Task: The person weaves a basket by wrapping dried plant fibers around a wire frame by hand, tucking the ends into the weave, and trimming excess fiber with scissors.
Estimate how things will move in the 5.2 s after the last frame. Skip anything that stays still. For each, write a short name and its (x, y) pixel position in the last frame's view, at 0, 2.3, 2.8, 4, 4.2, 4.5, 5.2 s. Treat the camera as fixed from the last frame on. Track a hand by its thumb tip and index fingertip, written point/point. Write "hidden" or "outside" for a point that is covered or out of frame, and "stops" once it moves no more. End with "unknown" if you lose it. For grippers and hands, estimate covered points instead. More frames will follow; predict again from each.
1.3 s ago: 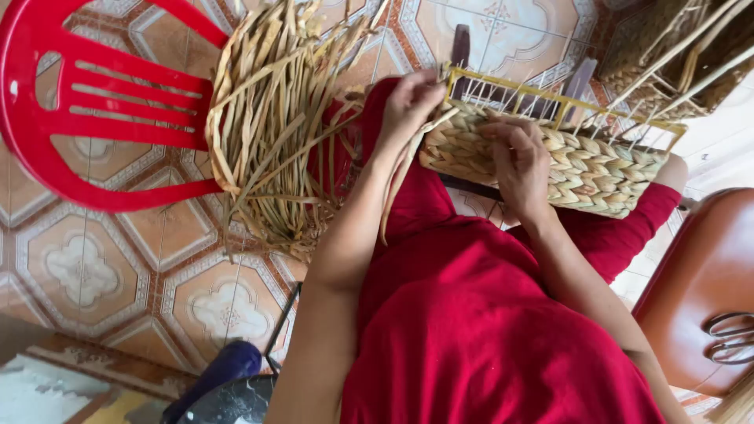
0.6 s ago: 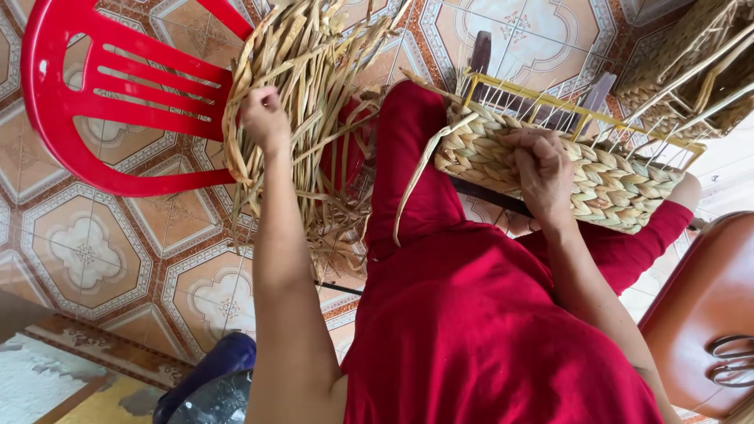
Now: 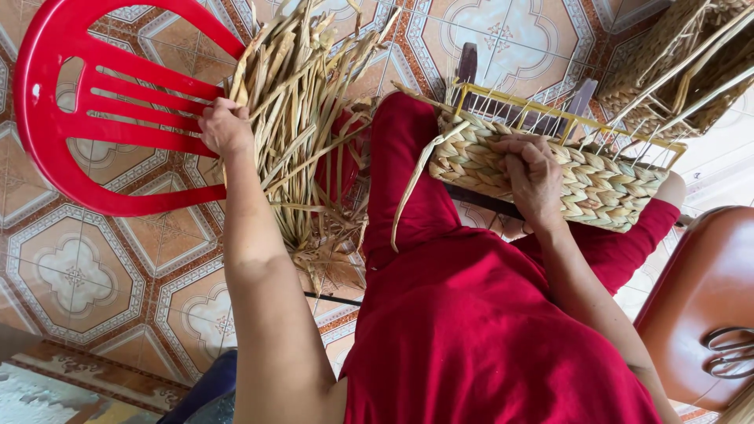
woven basket with yellow wire frame: (554, 159) (557, 161) (560, 163) (563, 166) (559, 166) (555, 166) (586, 164)
long golden dried fiber strand: (239, 82) (152, 126) (454, 105) (337, 166) (341, 164) (440, 119) (414, 138)
left hand: (244, 108)/(236, 111) (176, 22)/(202, 1) (443, 103)/(446, 101) (465, 141)/(451, 99) (458, 146)/(451, 112) (444, 113)/(439, 106) (389, 66)/(390, 63)
right hand: (510, 154)/(498, 146) (499, 147)/(495, 136) (471, 111)/(482, 102) (479, 117)/(477, 108) (478, 122)/(478, 110) (475, 122)/(474, 110) (527, 110)/(541, 108)

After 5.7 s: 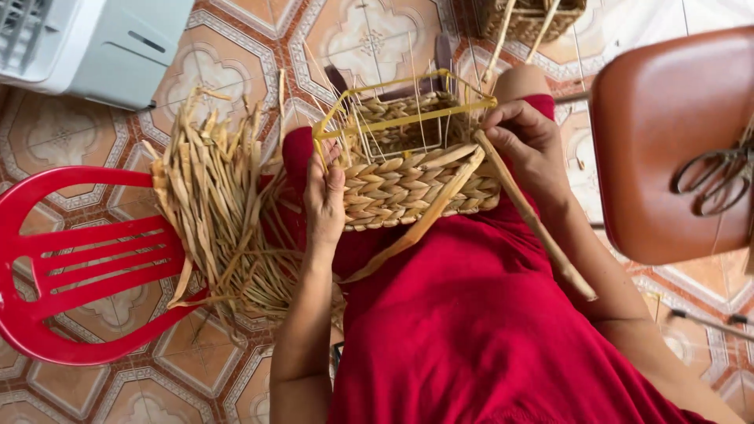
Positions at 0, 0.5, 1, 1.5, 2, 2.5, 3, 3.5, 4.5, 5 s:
woven basket with yellow wire frame: (406, 153) (427, 148) (421, 143) (424, 138) (422, 138) (425, 136) (424, 138) (428, 136) stops
short pale dried fiber strand: (533, 218) (529, 219) (548, 188) (408, 153) (398, 153) (446, 149) (363, 164) hidden hidden hidden
long golden dried fiber strand: (422, 226) (433, 224) (446, 229) (451, 223) (404, 229) (355, 236) (420, 206) (448, 197) (315, 249) (283, 312)
left hand: (335, 168)/(326, 135) (372, 149)/(365, 134) (501, 140)/(499, 123) (443, 163)/(438, 155) (480, 177)/(474, 140) (439, 169)/(434, 174) (464, 143)/(474, 124) (483, 204)/(487, 176) (448, 177)/(457, 153) (418, 153)/(432, 160)
right hand: (492, 128)/(491, 122) (508, 137)/(505, 124) (512, 128)/(515, 121) (497, 137)/(496, 132) (498, 131)/(505, 123) (481, 162)/(475, 134) (485, 147)/(489, 132) (479, 139)/(483, 128) (475, 143)/(482, 129) (462, 158)/(461, 143)

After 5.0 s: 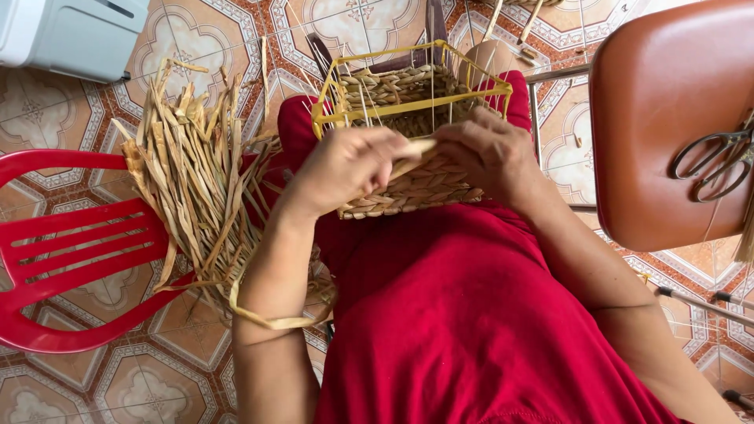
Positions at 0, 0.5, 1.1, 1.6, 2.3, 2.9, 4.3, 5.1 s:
long golden dried fiber strand: (253, 316) (264, 279) (253, 306) (255, 280) (315, 205) (330, 216) (397, 238) (409, 225)
left hand: (393, 145)/(409, 151) (443, 142)/(439, 132) (383, 168)/(371, 163) (410, 154)/(410, 141) (409, 163)/(405, 153) (414, 171)/(420, 144) (435, 161)/(430, 140) (438, 163)/(428, 144)
right hand: (443, 146)/(441, 131) (456, 133)/(462, 126) (438, 137)/(446, 130) (455, 138)/(462, 123) (428, 137)/(437, 125) (433, 145)/(438, 133) unknown

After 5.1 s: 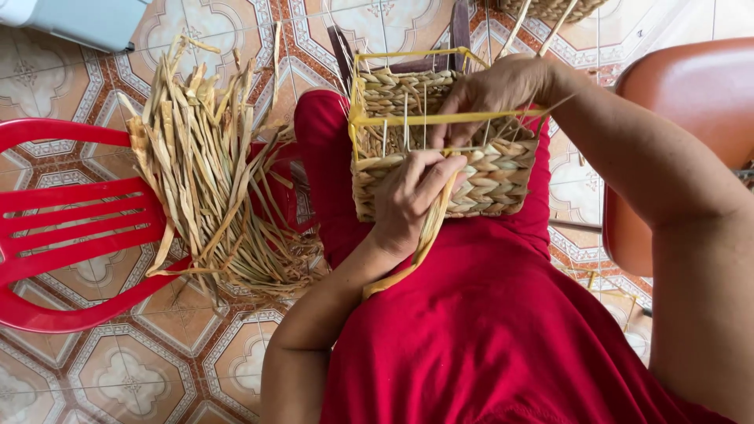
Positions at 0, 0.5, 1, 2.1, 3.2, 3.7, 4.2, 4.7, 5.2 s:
long golden dried fiber strand: (426, 236) (438, 212) (442, 206) (431, 157) (322, 154) (484, 289) (207, 257) (291, 264) (258, 179)
left hand: (466, 177)/(461, 157) (470, 181)/(467, 159) (469, 175)/(463, 157) (433, 163)/(427, 153) (356, 189)/(335, 147) (418, 212)/(429, 203) (223, 229)/(292, 237) (399, 191)/(414, 177) (347, 167)/(386, 177)
right hand: (453, 147)/(437, 149) (457, 111)/(443, 115) (465, 130)/(451, 130) (445, 144)/(435, 146) (563, 13)/(558, 10) (526, 146)/(541, 134) (520, 140)/(526, 125) (489, 150)/(515, 125) (482, 145)/(498, 135)

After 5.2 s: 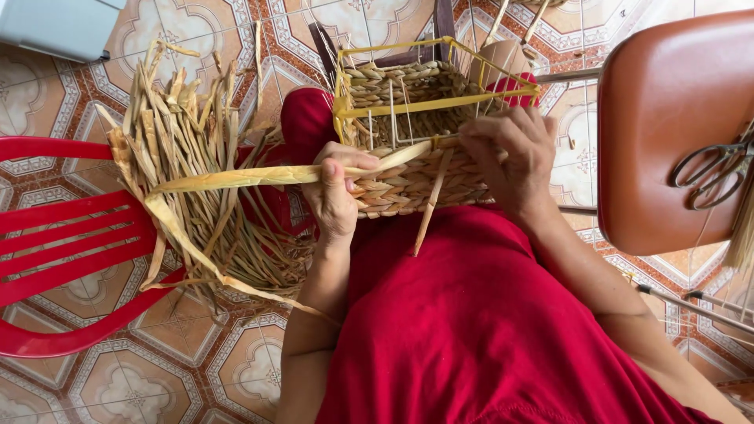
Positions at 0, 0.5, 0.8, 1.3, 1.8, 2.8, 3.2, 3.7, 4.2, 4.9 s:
woven basket with yellow wire frame: (430, 130) (429, 132) (430, 125) (423, 125) (420, 131) (397, 143) (394, 135) (396, 137) (408, 116) (421, 117)
long golden dried fiber strand: (236, 179) (229, 186) (243, 184) (256, 169) (293, 172) (317, 198) (289, 189) (289, 189) (289, 189) (287, 170)
thin tan dried fiber strand: hidden hidden hidden hidden hidden hidden hidden hidden (264, 208) (271, 180)
left hand: (327, 162)/(368, 170) (321, 160)/(350, 169) (421, 212)/(400, 186) (392, 165)/(383, 153) (409, 140)/(402, 125) (301, 151)/(296, 142) (235, 161)/(228, 163) outside (398, 192)/(390, 160) (408, 145)/(399, 136)
right hand: (462, 133)/(477, 121) (514, 109)/(511, 107) (484, 139)/(485, 122) (424, 158)/(415, 140) (423, 133)/(426, 127) (442, 146)/(445, 139) (482, 136)/(481, 136) (483, 136)/(482, 132) (426, 180)/(432, 171) (430, 164)/(441, 158)

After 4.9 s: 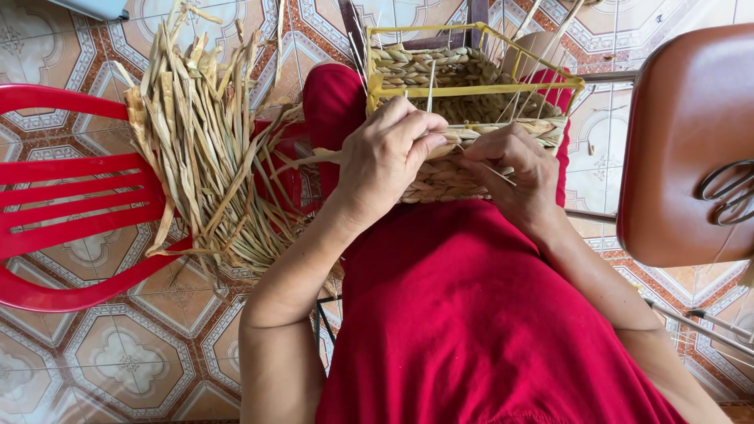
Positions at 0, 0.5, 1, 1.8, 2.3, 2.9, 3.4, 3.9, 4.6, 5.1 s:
long golden dried fiber strand: (328, 155) (328, 158) (370, 157) (434, 157) (431, 165) (331, 194) (304, 190) (410, 158) (325, 170) (328, 184)
thin tan dried fiber strand: (300, 164) (300, 173) (243, 183) (304, 199) (301, 175) (298, 174) (285, 184) (276, 174) (286, 160) (286, 164)
left hand: (445, 140)/(437, 130) (437, 146)/(428, 131) (410, 145)/(416, 130) (416, 145)/(407, 144) (440, 148)/(433, 138) (434, 153)/(430, 134) (409, 143)/(409, 132) (402, 149)/(388, 148) (443, 149)/(440, 131) (444, 133)/(433, 130)
right hand: (463, 162)/(477, 157) (455, 123)/(462, 119) (469, 117)/(477, 106) (471, 141)/(478, 135) (475, 170)/(483, 165) (460, 99)/(465, 99) (468, 113)/(470, 109) (451, 127)/(449, 105) (472, 166)/(479, 161) (462, 177)/(465, 166)

